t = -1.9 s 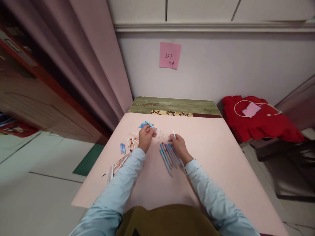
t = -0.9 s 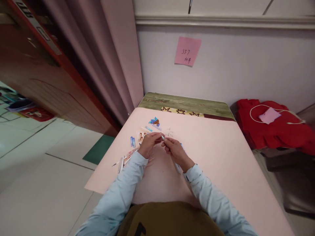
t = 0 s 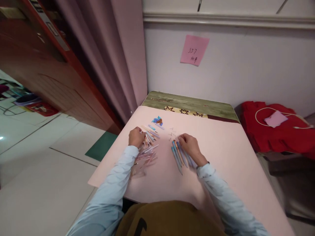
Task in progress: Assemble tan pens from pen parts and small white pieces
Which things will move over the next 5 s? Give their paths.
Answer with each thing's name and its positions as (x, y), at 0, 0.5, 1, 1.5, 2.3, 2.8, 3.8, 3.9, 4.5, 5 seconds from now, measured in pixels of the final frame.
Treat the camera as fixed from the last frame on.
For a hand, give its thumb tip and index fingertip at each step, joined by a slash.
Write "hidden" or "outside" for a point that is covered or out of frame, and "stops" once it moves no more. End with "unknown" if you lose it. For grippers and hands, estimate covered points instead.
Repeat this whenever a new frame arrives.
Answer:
lavender pen: (190, 159) (192, 151) (179, 142) (174, 137) (185, 137) (190, 135) (196, 134) (187, 134) (162, 130) (161, 128)
lavender pen top: hidden hidden hidden hidden (171, 121) (175, 125) (166, 125) (155, 123) (139, 128) hidden
left hand: (145, 133)/(143, 132) (160, 137)/(159, 139) (180, 137)/(182, 138) (173, 132)/(173, 135) (177, 123)/(175, 125) (179, 129)/(176, 128) (165, 129)/(168, 127) (155, 127)/(157, 126) (141, 132)/(140, 131) (143, 136)/(140, 137)
right hand: (179, 138)/(178, 141) (186, 153)/(191, 156) (181, 139)/(178, 147) (174, 141)/(172, 145) (184, 139)/(183, 143) (191, 136)/(189, 134) (200, 135)/(195, 142) (192, 136)/(188, 140) (167, 134)/(167, 135) (188, 151)/(191, 153)

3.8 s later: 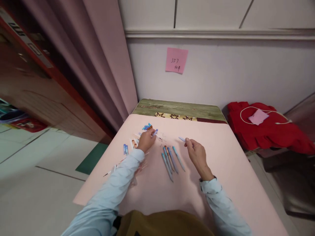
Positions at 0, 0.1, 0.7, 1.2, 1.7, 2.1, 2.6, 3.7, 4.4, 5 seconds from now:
lavender pen: (183, 140) (175, 140) (151, 138) (150, 136) (150, 136) (150, 136) (150, 136) hidden hidden hidden
lavender pen top: (155, 132) (145, 131) (129, 138) hidden hidden hidden hidden hidden hidden hidden
light blue pen: (178, 158) (178, 158) (178, 157) (177, 156) (170, 150) (171, 144) (173, 143) (182, 144) (185, 147) (155, 140)
light blue pen top: hidden hidden hidden hidden hidden hidden hidden (168, 130) (170, 136) (137, 138)
left hand: (155, 136)/(157, 135) (145, 136)/(147, 134) (131, 141)/(130, 140) (133, 146)/(131, 147) (166, 144)/(169, 145) (170, 140)/(173, 141) (174, 138)/(174, 142) (173, 132)/(171, 135) (176, 135)/(176, 140) (139, 141)/(138, 144)
right hand: (186, 140)/(184, 147) (180, 141)/(177, 146) (156, 141)/(157, 143) (178, 157)/(181, 159) (171, 150)/(171, 153) (174, 147)/(172, 153) (175, 145)/(171, 152) (184, 146)/(183, 145) (185, 148)/(186, 149) (158, 142)/(157, 140)

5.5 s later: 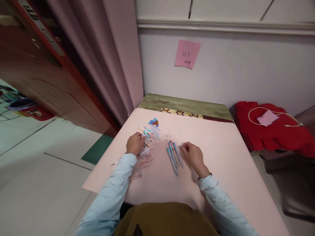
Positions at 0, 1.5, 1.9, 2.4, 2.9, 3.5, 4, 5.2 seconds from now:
periwinkle blue pen: (178, 155) (181, 143) (179, 137) (181, 136) (187, 139) (190, 138) (188, 141) (153, 133)
periwinkle pen top: hidden hidden hidden hidden (171, 126) (174, 126) (151, 130) hidden
left hand: (144, 137)/(143, 137) (183, 138)/(182, 141) (182, 131)/(180, 134) (181, 129)/(179, 132) (178, 128)/(175, 131) (177, 130)/(175, 129) (154, 132)/(151, 128) (142, 142)/(145, 139)
right hand: (180, 147)/(182, 150) (181, 149)/(180, 151) (182, 140)/(183, 143) (182, 136)/(182, 140) (186, 139)/(187, 139) (189, 138)/(190, 139) (188, 139)/(189, 139) (170, 140)/(171, 137)

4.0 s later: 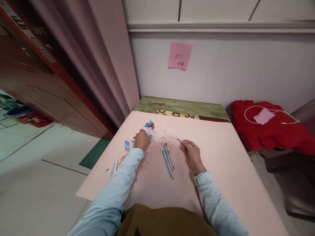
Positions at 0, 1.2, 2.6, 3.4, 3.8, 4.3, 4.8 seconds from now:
periwinkle blue pen: (184, 143) (148, 136) hidden hidden hidden hidden hidden
tan pen: (170, 156) (170, 156) (176, 151) (179, 144) (184, 143) (182, 147) (184, 143)
tan pen top: hidden hidden hidden (165, 128) (169, 128) (164, 126) (151, 130)
left hand: (150, 135)/(146, 131) (137, 147)/(140, 142) (175, 146)/(176, 149) (173, 130)/(170, 133) (175, 132)/(171, 133) (170, 129)/(168, 131) unknown
right hand: (183, 142)/(185, 142) (165, 144)/(166, 140) (174, 154)/(174, 159) (179, 146)/(181, 148) (182, 143)/(181, 144) (182, 147)/(180, 150) (187, 145)/(183, 147)

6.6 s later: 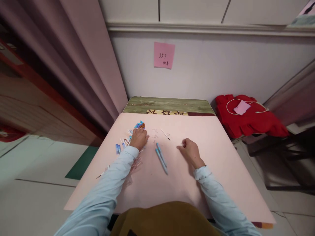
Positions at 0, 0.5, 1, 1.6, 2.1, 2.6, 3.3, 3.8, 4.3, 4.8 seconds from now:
white pen refill: (165, 135) (164, 135) (163, 134) (165, 138) (164, 134) (161, 135) (149, 135) hidden hidden hidden
left hand: (148, 136)/(147, 135) (154, 144)/(154, 133) (158, 139)/(158, 132) (154, 131)/(156, 131) (144, 136)/(147, 134) (123, 151)/(125, 150) (123, 152)/(125, 152) (136, 153)/(138, 153) (159, 155)/(159, 158) (160, 151)/(160, 153)
right hand: (179, 146)/(183, 144) (168, 142)/(170, 136) (166, 136)/(165, 131) (161, 130)/(157, 129) (166, 139)/(167, 139) (166, 137)/(166, 136) (154, 137)/(154, 137) (165, 153)/(169, 156) (165, 161)/(170, 161) (169, 158)/(171, 160)

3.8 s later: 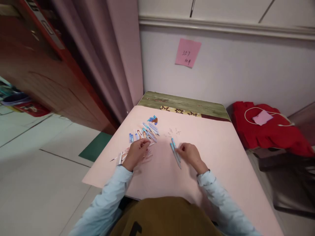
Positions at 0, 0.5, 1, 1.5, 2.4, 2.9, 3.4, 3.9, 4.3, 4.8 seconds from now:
light blue pen: (176, 149) (176, 149) (177, 148) (180, 144) (177, 141) (181, 137) (189, 143) (192, 140) (197, 142) (166, 137)
light blue pen top: hidden hidden hidden hidden hidden hidden (170, 126) (173, 127) (185, 133) (147, 131)
left hand: (151, 143)/(151, 144) (171, 149)/(171, 152) (173, 146)/(172, 148) (176, 140)/(177, 141) (178, 138)/(178, 141) (181, 132)/(180, 134) (176, 128)/(173, 130) (178, 131)/(176, 134) (188, 136)/(186, 138) (152, 134)/(149, 138)
right hand: (176, 149)/(180, 152) (175, 157)/(180, 158) (179, 154)/(181, 156) (182, 149)/(180, 151) (179, 147)/(176, 151) (185, 139)/(181, 146) (187, 143)/(189, 145) (192, 141)/(192, 141) (195, 141)/(196, 142) (167, 140)/(165, 139)

